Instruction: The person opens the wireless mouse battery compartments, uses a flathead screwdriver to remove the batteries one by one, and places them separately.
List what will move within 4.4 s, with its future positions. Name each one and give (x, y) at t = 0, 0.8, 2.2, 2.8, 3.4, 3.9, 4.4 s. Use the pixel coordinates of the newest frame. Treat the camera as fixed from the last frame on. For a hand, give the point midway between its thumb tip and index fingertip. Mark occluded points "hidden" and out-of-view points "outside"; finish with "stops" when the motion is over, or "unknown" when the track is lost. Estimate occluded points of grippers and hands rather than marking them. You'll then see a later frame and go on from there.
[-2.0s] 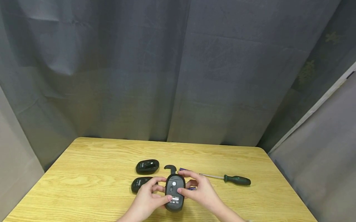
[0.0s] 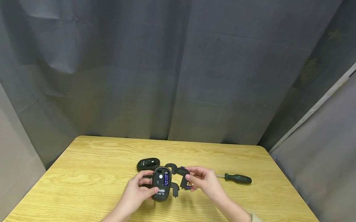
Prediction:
black wireless mouse: (161, 184) (158, 178) (157, 178) (160, 182) (166, 189) (170, 196) (171, 197)
black battery cover: (184, 175) (178, 200) (173, 211) stops
blue AA battery: (166, 179) (162, 173) (161, 173) (165, 176) (171, 184) (176, 194) (178, 196)
left hand: (163, 178) (159, 173) (159, 172) (161, 176) (167, 182) (171, 188) (172, 189)
right hand: (190, 171) (183, 195) (181, 207) (184, 189) (182, 178) (182, 179) (184, 182)

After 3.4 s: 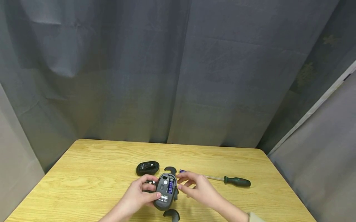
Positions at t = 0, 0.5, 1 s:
black wireless mouse: (166, 191) (170, 198) (170, 200)
blue AA battery: (171, 187) (176, 196) (177, 199)
left hand: (167, 185) (171, 191) (172, 192)

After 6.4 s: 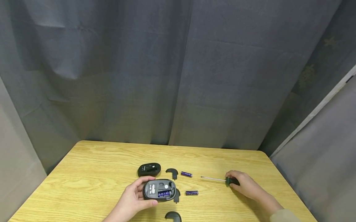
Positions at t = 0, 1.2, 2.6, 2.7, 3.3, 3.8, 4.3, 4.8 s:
green-handled flathead screwdriver: (228, 181) (224, 170) (212, 183) (212, 184) (208, 186) (207, 186) (203, 188) (206, 186)
right hand: (231, 179) (227, 170) (217, 182) (216, 184) (213, 186) stops

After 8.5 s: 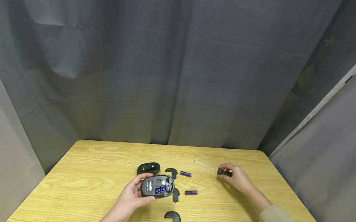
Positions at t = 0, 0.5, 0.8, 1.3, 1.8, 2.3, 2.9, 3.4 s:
right hand: (223, 170) (225, 172) (225, 173) (225, 172) (224, 169) (222, 164) (216, 161) (206, 168)

